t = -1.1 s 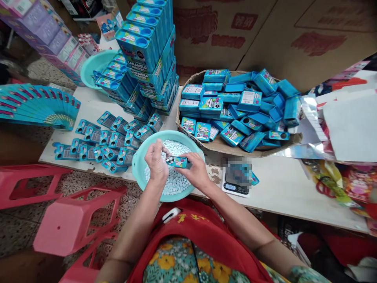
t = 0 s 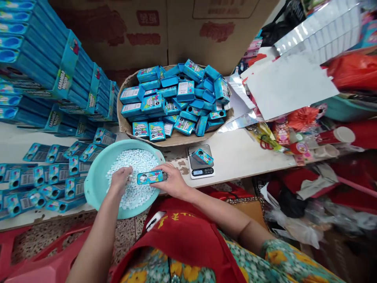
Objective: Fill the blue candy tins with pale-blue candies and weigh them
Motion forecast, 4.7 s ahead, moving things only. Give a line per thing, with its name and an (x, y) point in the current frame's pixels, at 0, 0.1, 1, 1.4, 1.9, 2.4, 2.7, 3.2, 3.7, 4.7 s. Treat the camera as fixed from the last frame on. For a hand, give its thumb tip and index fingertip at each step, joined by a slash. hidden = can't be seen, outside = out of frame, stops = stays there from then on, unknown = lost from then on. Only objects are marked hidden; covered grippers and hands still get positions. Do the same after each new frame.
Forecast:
blue candy tin: (151, 178) (160, 179) (238, 177) (241, 177) (238, 174) (238, 175) (239, 176) (239, 172) (238, 175) (233, 172)
left hand: (132, 165)/(130, 170) (139, 170)/(136, 172) (205, 153)/(207, 153) (205, 151)/(207, 151) (201, 152)/(196, 149) (203, 152)/(206, 152) (205, 150)/(208, 150) (188, 153)/(188, 154) (194, 155)/(194, 156) (156, 165)/(153, 164)
right hand: (151, 185)/(152, 172) (160, 187)/(162, 173) (236, 181)/(240, 174) (238, 180)/(242, 174) (236, 178)/(240, 172) (237, 179)/(240, 172) (238, 179)/(240, 173) (237, 175)/(240, 170) (237, 178)/(240, 172) (231, 176)/(234, 170)

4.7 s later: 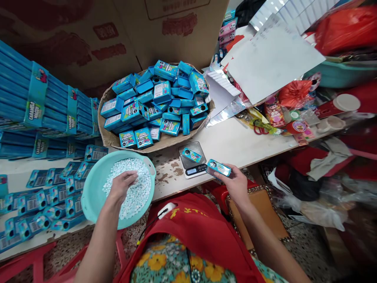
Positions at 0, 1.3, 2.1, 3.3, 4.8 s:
blue candy tin: (219, 168) (226, 171) (225, 171) (226, 171) (195, 158)
left hand: (140, 175)/(139, 173) (178, 153)/(178, 153) (140, 173)/(139, 171) (186, 155)/(196, 150) (117, 192)/(116, 188)
right hand: (216, 172)/(221, 165) (224, 174)/(229, 167) (221, 174)/(227, 167) (223, 173)/(228, 167) (211, 161)/(208, 157)

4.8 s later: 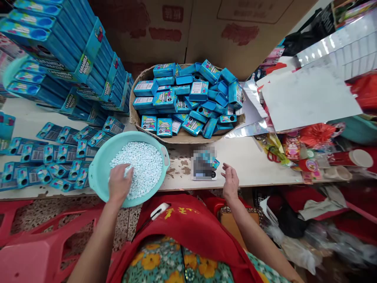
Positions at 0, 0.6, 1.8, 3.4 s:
blue candy tin: (211, 162) (204, 161) (140, 174) (71, 186)
left hand: (130, 169)/(128, 166) (135, 176)/(134, 176) (128, 178)/(132, 170) (33, 203)/(25, 200)
right hand: (229, 169)/(225, 164) (199, 166)/(205, 159) (139, 181)/(138, 172) (51, 205)/(74, 177)

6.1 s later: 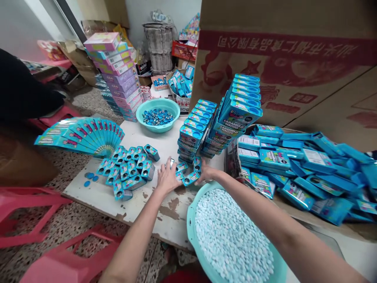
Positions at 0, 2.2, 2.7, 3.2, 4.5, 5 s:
group of filled blue candy tins: (130, 169) (132, 167) (132, 160) stops
blue candy tin: hidden hidden hidden hidden outside (324, 253)
left hand: (180, 180)/(176, 165) (152, 178)/(141, 172) (134, 195)/(105, 202) (150, 189)/(123, 189) (258, 225)/(250, 222) (259, 221)/(263, 226)

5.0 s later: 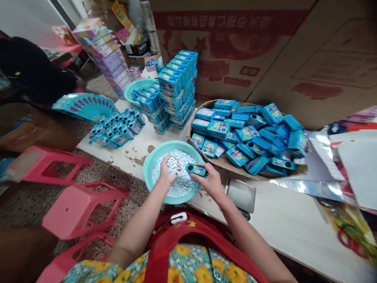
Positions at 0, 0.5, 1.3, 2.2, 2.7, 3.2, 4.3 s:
blue candy tin: (196, 170) (185, 170) (184, 167) (182, 164) (179, 163) (191, 167) (182, 170)
left hand: (171, 156)/(173, 159) (167, 152)/(166, 154) (171, 142)/(171, 148) (168, 142)/(170, 145) (167, 138)/(169, 142) (188, 173)/(187, 171) (172, 145)/(172, 151)
right hand: (191, 175)/(194, 166) (173, 176)/(177, 167) (179, 167)/(182, 159) (175, 163)/(179, 157) (176, 163)/(181, 155) (187, 165)/(192, 159) (176, 169)/(180, 162)

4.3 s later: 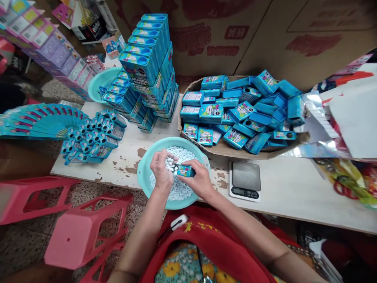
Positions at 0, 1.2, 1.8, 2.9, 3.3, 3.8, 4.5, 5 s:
blue candy tin: (183, 171) (208, 174) (256, 176) stops
blue candy tin: hidden (215, 132) (227, 132) (210, 172) (183, 182) (179, 185) (177, 173) (179, 163)
left hand: (165, 150)/(168, 156) (180, 153)/(177, 153) (218, 139)/(212, 129) unknown
right hand: (178, 175)/(181, 166) (211, 178)/(215, 166) (273, 180)/(296, 172) (205, 174)/(208, 164) (183, 181)/(183, 172) (177, 182)/(178, 171) (176, 176)/(178, 165) (178, 170)/(181, 160)

